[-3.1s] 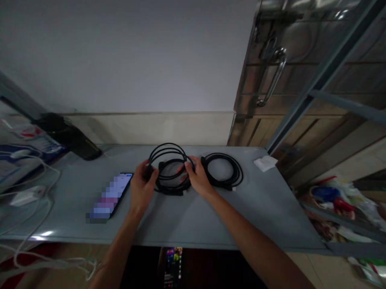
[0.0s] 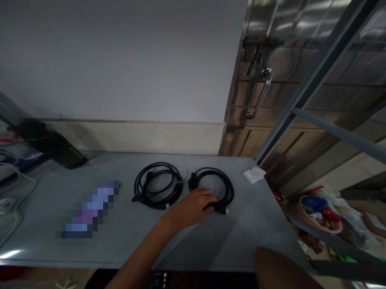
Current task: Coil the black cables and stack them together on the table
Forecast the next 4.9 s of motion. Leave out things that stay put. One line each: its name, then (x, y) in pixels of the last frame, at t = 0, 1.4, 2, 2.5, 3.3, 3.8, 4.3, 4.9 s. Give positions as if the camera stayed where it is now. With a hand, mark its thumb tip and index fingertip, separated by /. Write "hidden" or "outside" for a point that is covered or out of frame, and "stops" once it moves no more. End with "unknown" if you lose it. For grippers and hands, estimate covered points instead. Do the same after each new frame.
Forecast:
black cable: (212, 188) (207, 159) (183, 155) (184, 156) (175, 159) (171, 155) (171, 151) (169, 156)
left hand: (213, 209)/(218, 205) (199, 157)/(197, 161) (184, 157)/(185, 157) (187, 159)/(189, 158) (166, 150)/(168, 148) (159, 151)/(158, 149) unknown

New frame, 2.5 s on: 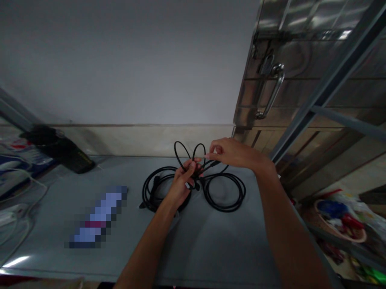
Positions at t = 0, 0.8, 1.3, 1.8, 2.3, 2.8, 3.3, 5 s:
black cable: (194, 161) (184, 163) (180, 160) (180, 155) (178, 161) (182, 150) (186, 166) (208, 149)
left hand: (197, 163)/(199, 161) (175, 154)/(177, 152) (167, 155)/(167, 153) unknown
right hand: (207, 156)/(213, 158) (225, 171)/(227, 161) (195, 155)/(203, 160) (179, 187)/(171, 155) (184, 169)/(185, 165) (186, 160)/(187, 161) (208, 129)/(212, 138) unknown

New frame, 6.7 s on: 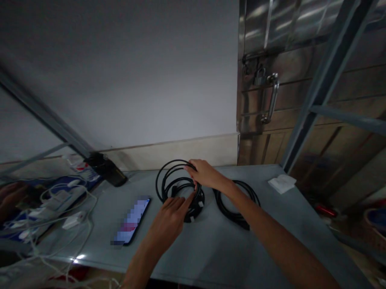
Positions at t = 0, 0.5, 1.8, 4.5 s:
black cable: (176, 178) (183, 195) (176, 190) (176, 190)
black cable: (237, 203) (237, 203) (239, 201) (202, 167)
left hand: (179, 211)/(197, 195) (193, 219)/(188, 197) (225, 220)/(232, 208) (194, 173)/(192, 167)
right hand: (184, 168)/(187, 175) (193, 179)/(197, 172) (218, 167)/(222, 168) (200, 182)/(201, 183)

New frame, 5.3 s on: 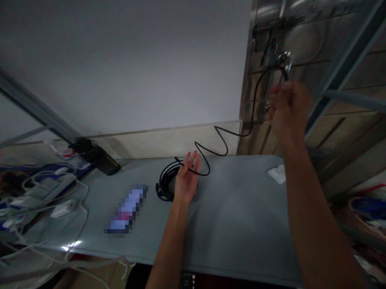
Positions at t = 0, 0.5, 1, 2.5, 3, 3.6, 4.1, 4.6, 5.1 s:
black cable: (222, 140) (242, 136) (240, 126) (204, 156) (200, 158) (207, 159) (215, 151) (173, 164) (174, 181)
left hand: (189, 161)/(189, 153) (169, 167)/(164, 154) (169, 168)/(163, 155) (190, 163)/(189, 161) (193, 162)/(194, 162) (221, 177)/(217, 163) (217, 178)/(219, 173) (162, 187)/(166, 182) (164, 190)/(163, 174)

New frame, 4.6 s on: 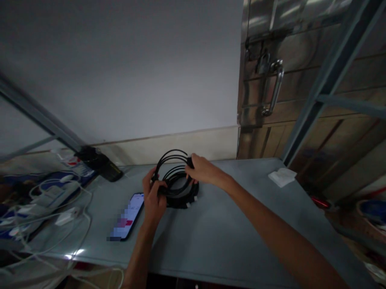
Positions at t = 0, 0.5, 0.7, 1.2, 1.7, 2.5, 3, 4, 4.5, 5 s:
black cable: (174, 169) (175, 186) (180, 185) (190, 188) (213, 197) (217, 196) (217, 196) (217, 197) (214, 198) (214, 198)
stack of coiled black cables: (180, 189) (174, 190) (179, 188) (189, 191) (212, 201) (217, 201) (217, 201) (218, 202) (213, 202) (212, 202)
left hand: (163, 193)/(167, 188) (165, 196)/(164, 180) (165, 196)/(166, 179) (157, 187)/(163, 179) (163, 186)/(169, 184) (166, 187)/(169, 186) (166, 187)/(170, 187) (207, 187)/(207, 178) (198, 184)/(203, 180) (198, 182)/(202, 179)
right hand: (185, 169)/(185, 169) (175, 186)/(184, 174) (166, 227)/(172, 194) (178, 216)/(183, 205) (212, 242)/(216, 211) (248, 167)/(254, 182) (232, 177)/(233, 175) (228, 181)/(228, 186) (226, 185)/(225, 186) (229, 181)/(229, 184)

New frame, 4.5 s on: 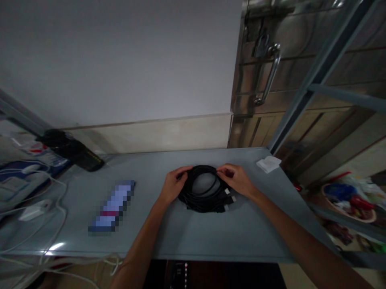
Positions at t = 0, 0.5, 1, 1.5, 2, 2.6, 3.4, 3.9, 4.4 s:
black cable: (204, 185) (205, 185) (204, 185) (204, 185) (204, 185) (204, 185) (214, 166) (208, 161) (174, 148)
left hand: (189, 172)/(194, 168) (189, 170)/(193, 167) (174, 163)/(181, 166) (173, 163)/(179, 166) (173, 163)/(179, 166) (173, 163)/(179, 166) (168, 163)/(176, 165) (160, 165)/(171, 168) (151, 167)/(172, 164)
right hand: (218, 173)/(216, 174) (221, 169)/(220, 172) (229, 161)/(228, 164) (229, 162)/(227, 164) (228, 162)/(227, 165) (225, 164)/(225, 166) (208, 192)/(214, 182) (209, 162)/(218, 169) (176, 151)/(185, 153)

